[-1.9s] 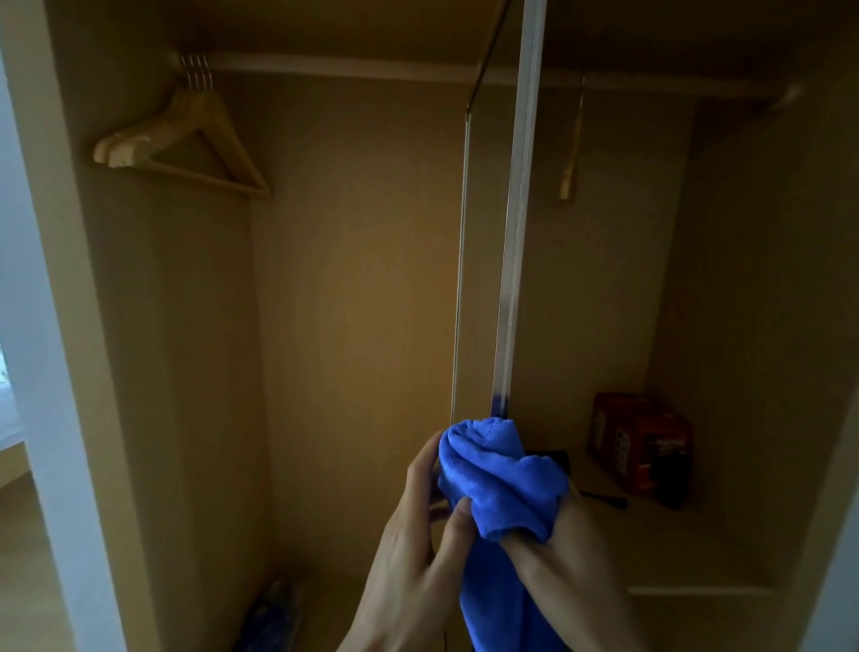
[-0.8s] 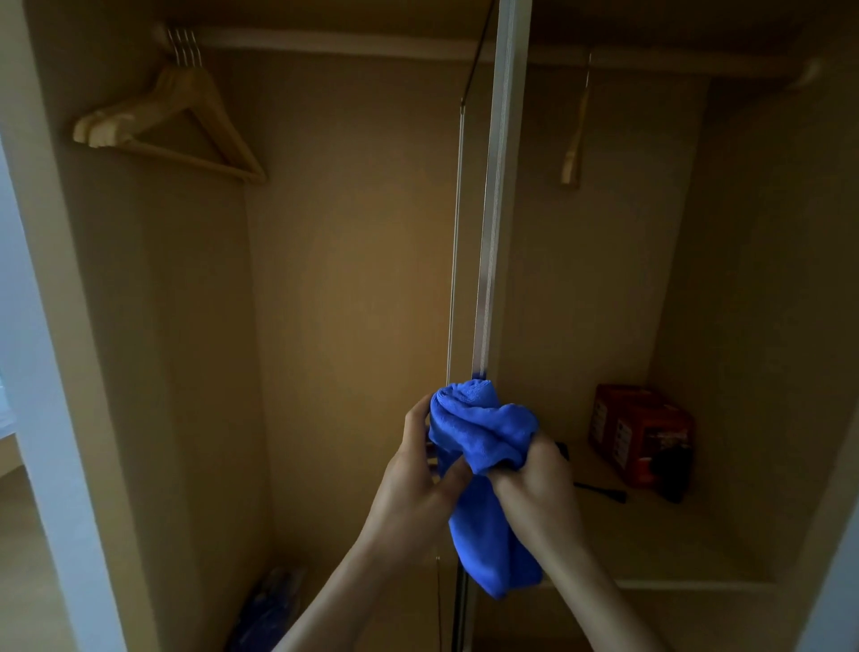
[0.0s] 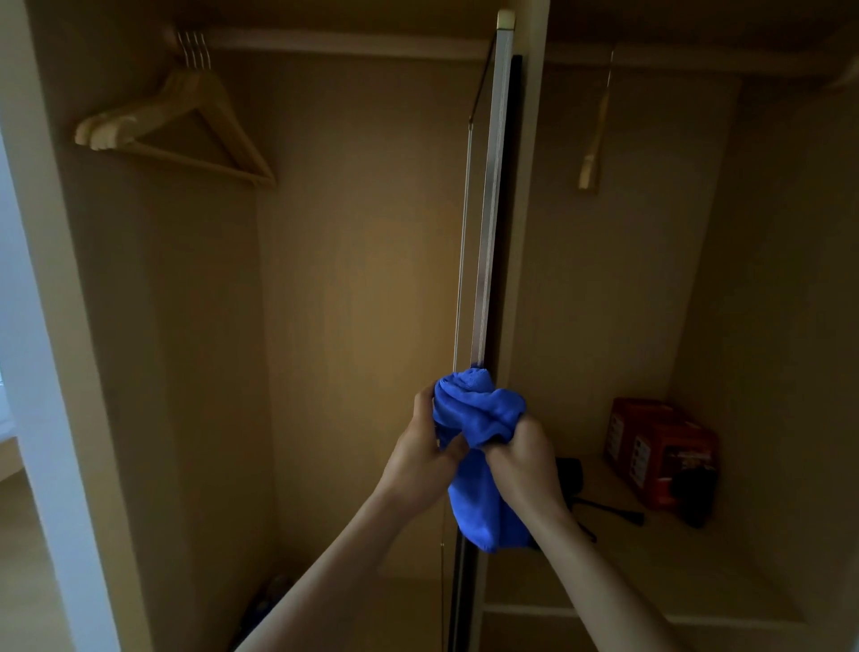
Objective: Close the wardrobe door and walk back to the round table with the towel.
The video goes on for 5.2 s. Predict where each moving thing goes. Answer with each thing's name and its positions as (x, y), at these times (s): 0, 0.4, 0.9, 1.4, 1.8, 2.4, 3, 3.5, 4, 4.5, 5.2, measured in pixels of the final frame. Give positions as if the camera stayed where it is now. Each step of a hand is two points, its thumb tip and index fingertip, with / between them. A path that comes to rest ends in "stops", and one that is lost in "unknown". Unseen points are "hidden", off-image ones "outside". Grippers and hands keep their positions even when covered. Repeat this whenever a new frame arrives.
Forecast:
blue towel: (481, 450) (477, 438) (474, 426) (475, 431) (486, 522) outside outside outside outside hidden hidden
metal-framed sliding wardrobe door: (474, 347) (472, 343) (471, 337) (471, 339) (488, 439) (488, 439) (488, 439) (488, 439) hidden hidden hidden
left hand: (466, 434)/(452, 387) (462, 423)/(449, 381) (460, 411)/(447, 370) (465, 413)/(444, 372) (479, 480)/(460, 451) outside/(552, 616) outside outside outside unknown
right hand: (474, 425)/(473, 435) (479, 419)/(474, 426) (479, 409)/(465, 412) (476, 409)/(475, 405) (473, 477)/(475, 465) outside/(586, 630) outside outside outside unknown

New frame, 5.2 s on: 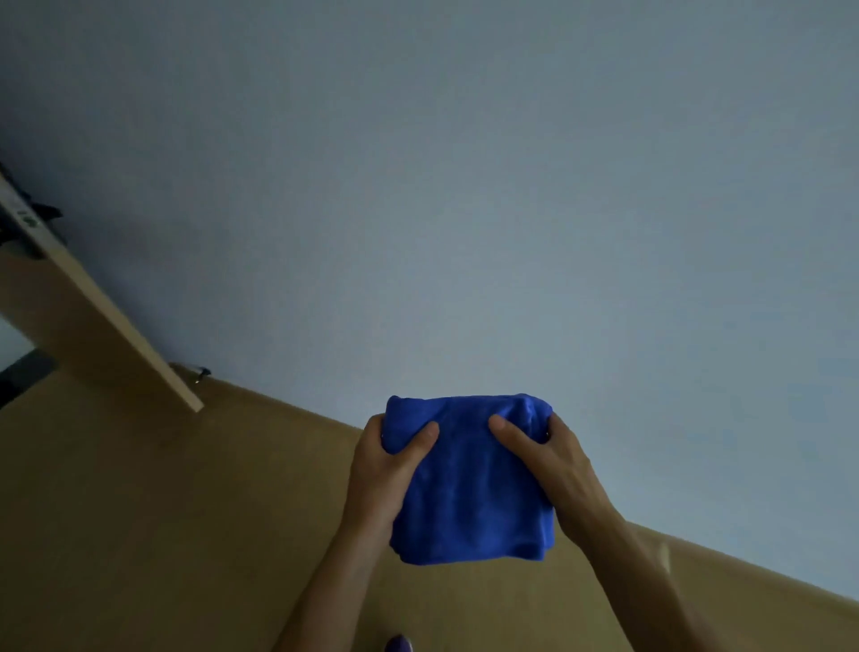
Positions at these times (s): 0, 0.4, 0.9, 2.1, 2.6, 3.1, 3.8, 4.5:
blue towel: (470, 477) (609, 461) (772, 524) outside outside hidden hidden hidden
left hand: (434, 426)/(421, 428) (598, 399)/(575, 401) (792, 447)/(765, 448) outside outside unknown
right hand: (492, 415)/(507, 411) (658, 423)/(669, 432) outside outside unknown

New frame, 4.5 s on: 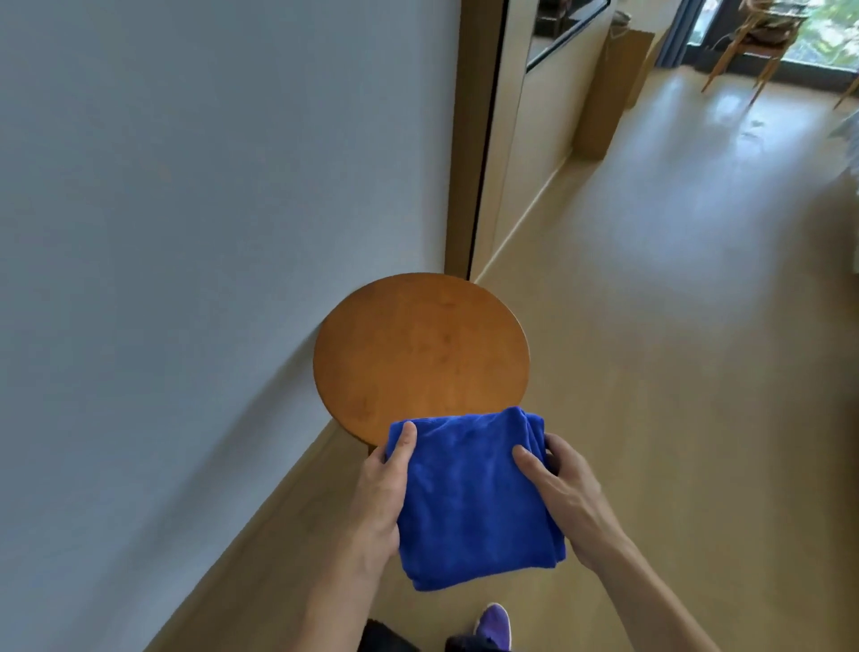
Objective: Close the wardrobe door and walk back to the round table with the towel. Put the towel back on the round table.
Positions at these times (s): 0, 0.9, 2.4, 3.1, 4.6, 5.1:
blue towel: (474, 497) (483, 324) (436, 346) stops
left hand: (415, 422)/(429, 441) (429, 293)/(439, 307) (414, 348)/(393, 354) (423, 351)/(403, 345) (433, 338)/(410, 330) (442, 351)/(413, 348)
right hand: (517, 445)/(514, 451) (497, 287)/(499, 294) (431, 323)/(432, 322) (431, 344)/(414, 332) (433, 321)/(427, 324) (421, 318)/(434, 327)

